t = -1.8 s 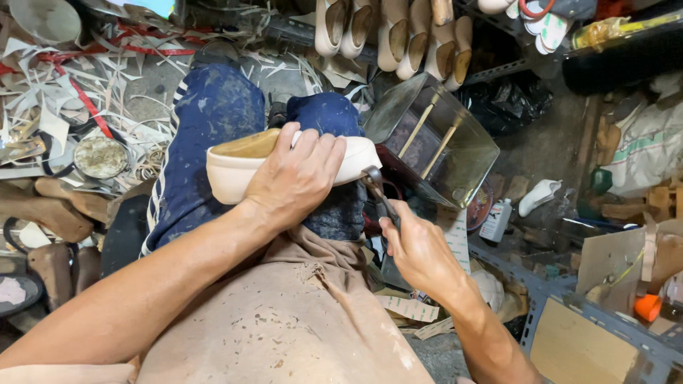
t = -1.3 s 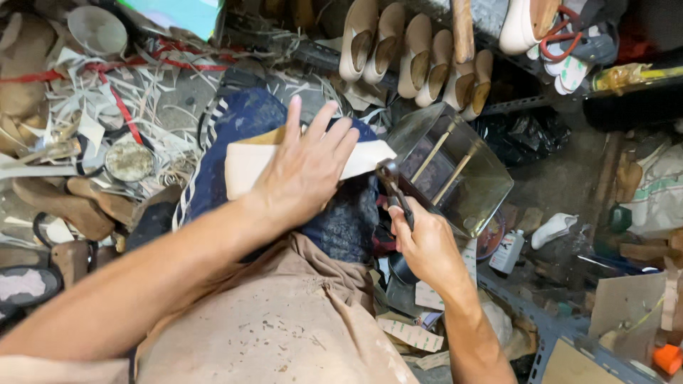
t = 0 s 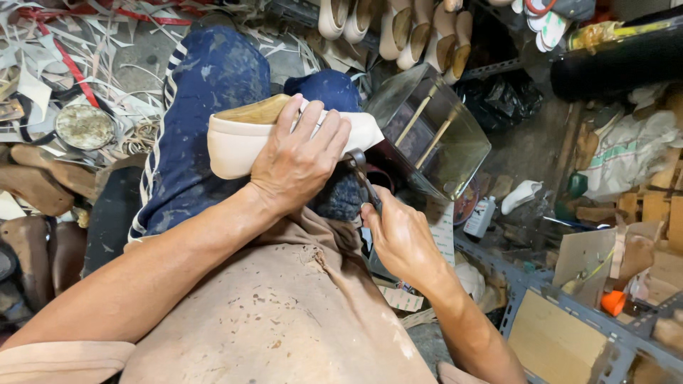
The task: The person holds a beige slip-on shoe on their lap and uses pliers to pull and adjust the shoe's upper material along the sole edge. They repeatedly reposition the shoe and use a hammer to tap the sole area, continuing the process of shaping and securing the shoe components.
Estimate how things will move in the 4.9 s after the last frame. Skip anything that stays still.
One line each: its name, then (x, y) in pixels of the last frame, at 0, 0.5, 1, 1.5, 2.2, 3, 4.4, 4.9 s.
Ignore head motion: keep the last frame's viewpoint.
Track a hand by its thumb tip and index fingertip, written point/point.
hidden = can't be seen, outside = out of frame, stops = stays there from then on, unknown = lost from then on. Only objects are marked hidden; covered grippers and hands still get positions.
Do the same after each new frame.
beige slip-on shoe on wooden last: (290, 137) (293, 113) (288, 105) (298, 105) (299, 114) (297, 127) (285, 126) (296, 161)
black-handled metal pincer pliers: (365, 181) (369, 147) (362, 140) (363, 135) (363, 133) (352, 168) (349, 147) (390, 166)
left hand: (337, 136)/(342, 121) (329, 130)/(336, 94) (325, 126)/(327, 89) (328, 119)/(342, 86) (327, 121)/(331, 90) (332, 157)/(348, 105) (324, 129)/(332, 103) (335, 215)/(343, 173)
right hand: (368, 208)/(365, 196) (372, 173)/(369, 159) (364, 168)/(365, 184) (362, 151)/(361, 172) (361, 152)/(362, 169) (351, 176)/(352, 181) (352, 170)/(369, 132) (376, 174)/(377, 166)

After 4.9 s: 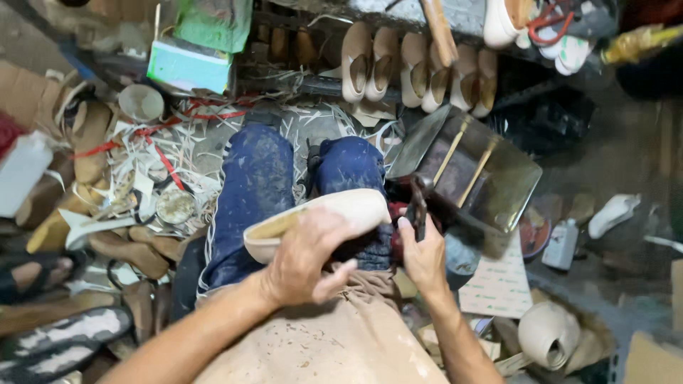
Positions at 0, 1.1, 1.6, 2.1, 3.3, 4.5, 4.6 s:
beige slip-on shoe on wooden last: (315, 222) (295, 181) (292, 181) (292, 187) (324, 213) (340, 240) (344, 246)
black-handled metal pincer pliers: (416, 209) (412, 216) (410, 219) (410, 219) (390, 207) (395, 310) (403, 318)
left hand: (355, 266)/(357, 227) (263, 152)/(312, 143) (256, 155)/(303, 146) (262, 158)/(312, 148) (318, 211)/(320, 178) (347, 260)/(347, 200) (345, 269)/(351, 212)
right hand: (403, 218)/(404, 210) (389, 224)/(397, 215) (396, 218)/(393, 215) (396, 218)/(393, 215) (382, 229)/(379, 230) (397, 335)/(373, 336) (405, 344)/(384, 358)

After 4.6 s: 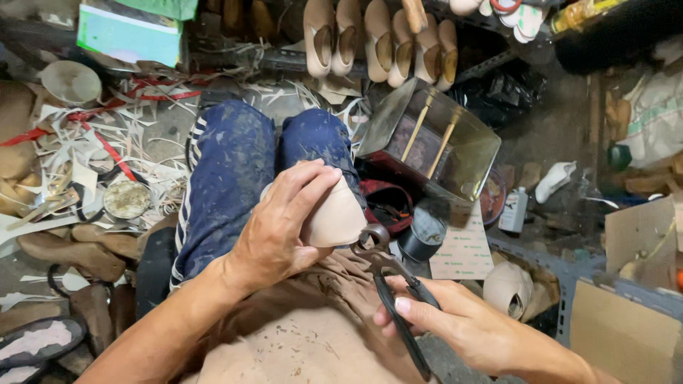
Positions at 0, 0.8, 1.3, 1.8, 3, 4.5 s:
beige slip-on shoe on wooden last: (329, 213) (274, 163) (273, 124) (267, 163) (269, 164) (303, 174)
black-handled metal pincer pliers: (392, 279) (338, 215) (438, 239) (376, 213) (376, 213) (384, 202)
left hand: (330, 238)/(334, 176) (296, 189)/(273, 114) (234, 103)/outside (219, 138)/(275, 117) (228, 141)/(275, 123) (309, 179)/(297, 142)
right hand: (397, 302)/(376, 321) (337, 247)/(322, 212) (478, 241)/(405, 235) (375, 203)/(366, 202) (374, 204)/(365, 203) (368, 225)/(361, 211)

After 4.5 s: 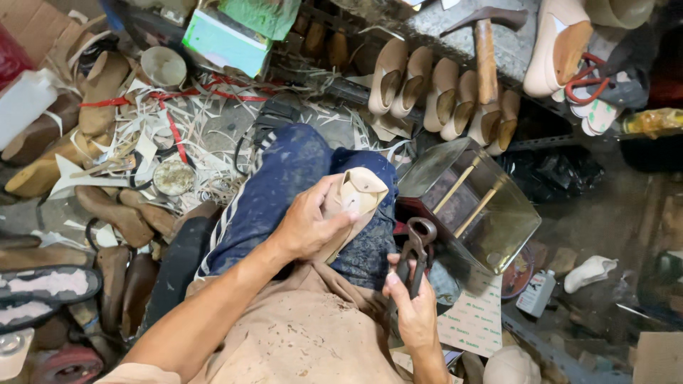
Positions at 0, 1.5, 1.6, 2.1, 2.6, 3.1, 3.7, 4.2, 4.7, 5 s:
beige slip-on shoe on wooden last: (347, 210) (324, 198) (324, 200) (326, 207) (324, 217) (321, 199) (322, 206) (316, 214) (320, 209) (320, 203)
black-handled metal pincer pliers: (414, 256) (410, 262) (399, 276) (395, 253) (418, 273) (398, 241) (391, 254) (397, 256) (396, 250) (394, 239)
left hand: (351, 217)/(349, 178) (366, 199)/(360, 184) (367, 204)/(364, 185) (371, 222)/(373, 191) (356, 235)/(377, 205) (357, 223)/(373, 190) (358, 225)/(370, 188) (358, 217)/(371, 195) (359, 235)/(380, 191) (362, 217)/(378, 184)
right hand: (393, 274)/(389, 257) (417, 282)/(410, 255) (396, 293)/(394, 290) (400, 272)/(379, 249) (414, 279)/(414, 301) (395, 251)/(383, 254) (395, 272)/(393, 246) (396, 278)/(397, 255) (396, 274)/(399, 277) (397, 265)/(400, 270)

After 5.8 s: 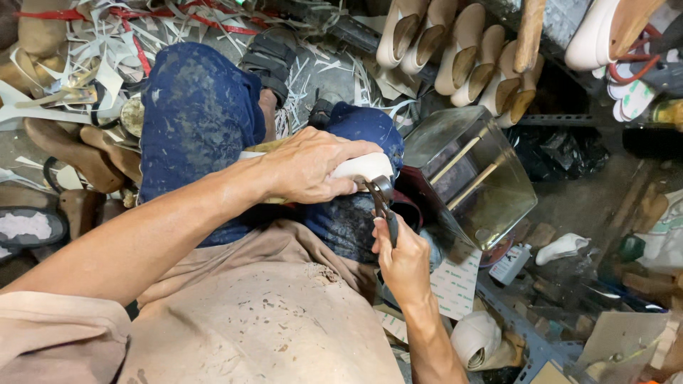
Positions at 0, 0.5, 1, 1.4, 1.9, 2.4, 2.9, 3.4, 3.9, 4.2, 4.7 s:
beige slip-on shoe on wooden last: (317, 171) (309, 174) (307, 173) (327, 183) (316, 185) (312, 174) (309, 139) (311, 125) (313, 127) (313, 128) (313, 149)
black-handled metal pincer pliers: (383, 209) (380, 219) (394, 231) (386, 203) (438, 261) (397, 255) (386, 231) (389, 230) (392, 231) stops
left hand: (351, 188)/(383, 154) (364, 208)/(374, 169) (383, 173)/(365, 167) (370, 190)/(364, 168) (337, 225)/(379, 165) (305, 228)/(304, 206) (286, 92)/(341, 81) (283, 83)/(336, 81) (286, 89)/(336, 82) (286, 89)/(336, 82) (296, 110)/(333, 121)
right hand: (381, 220)/(371, 222) (377, 228)/(374, 243) (385, 254)/(381, 234) (388, 226)/(401, 193) (460, 257)/(411, 239) (400, 244)/(395, 229) (387, 225)/(387, 208) (390, 224)/(390, 210) (391, 225)/(389, 211) (391, 225)/(390, 210) (390, 232)/(389, 215)

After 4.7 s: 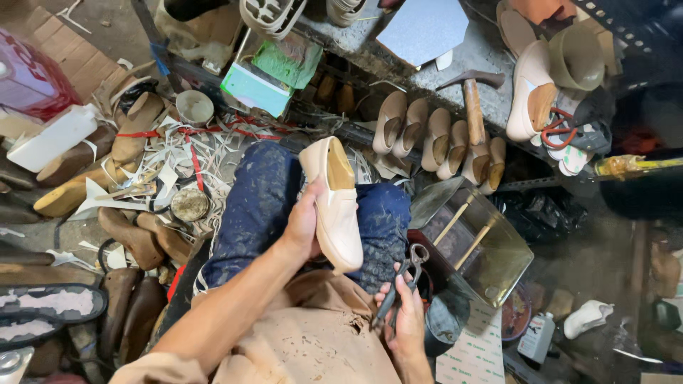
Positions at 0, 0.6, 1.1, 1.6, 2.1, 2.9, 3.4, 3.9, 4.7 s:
beige slip-on shoe on wooden last: (333, 204) (324, 214) (332, 205) (324, 202) (347, 214) (333, 221) (334, 214) (336, 216) (340, 224)
black-handled metal pincer pliers: (403, 281) (402, 272) (403, 257) (392, 270) (399, 274) (404, 261) (390, 271) (405, 249) (391, 275)
left hand: (321, 176)/(346, 183) (360, 238)/(357, 207) (381, 208)/(372, 191) (382, 204)/(381, 187) (365, 231)/(380, 201) (369, 233)/(384, 204) (368, 221)/(377, 200) (373, 224)/(378, 205) (382, 242)/(385, 220)
right hand: (400, 278)/(397, 265) (397, 294)/(390, 276) (402, 280)/(396, 265) (386, 291)/(379, 276) (402, 293)/(401, 275) (418, 283)/(424, 277) (399, 289)/(397, 284) (413, 268)/(403, 266) (397, 291)/(398, 284)

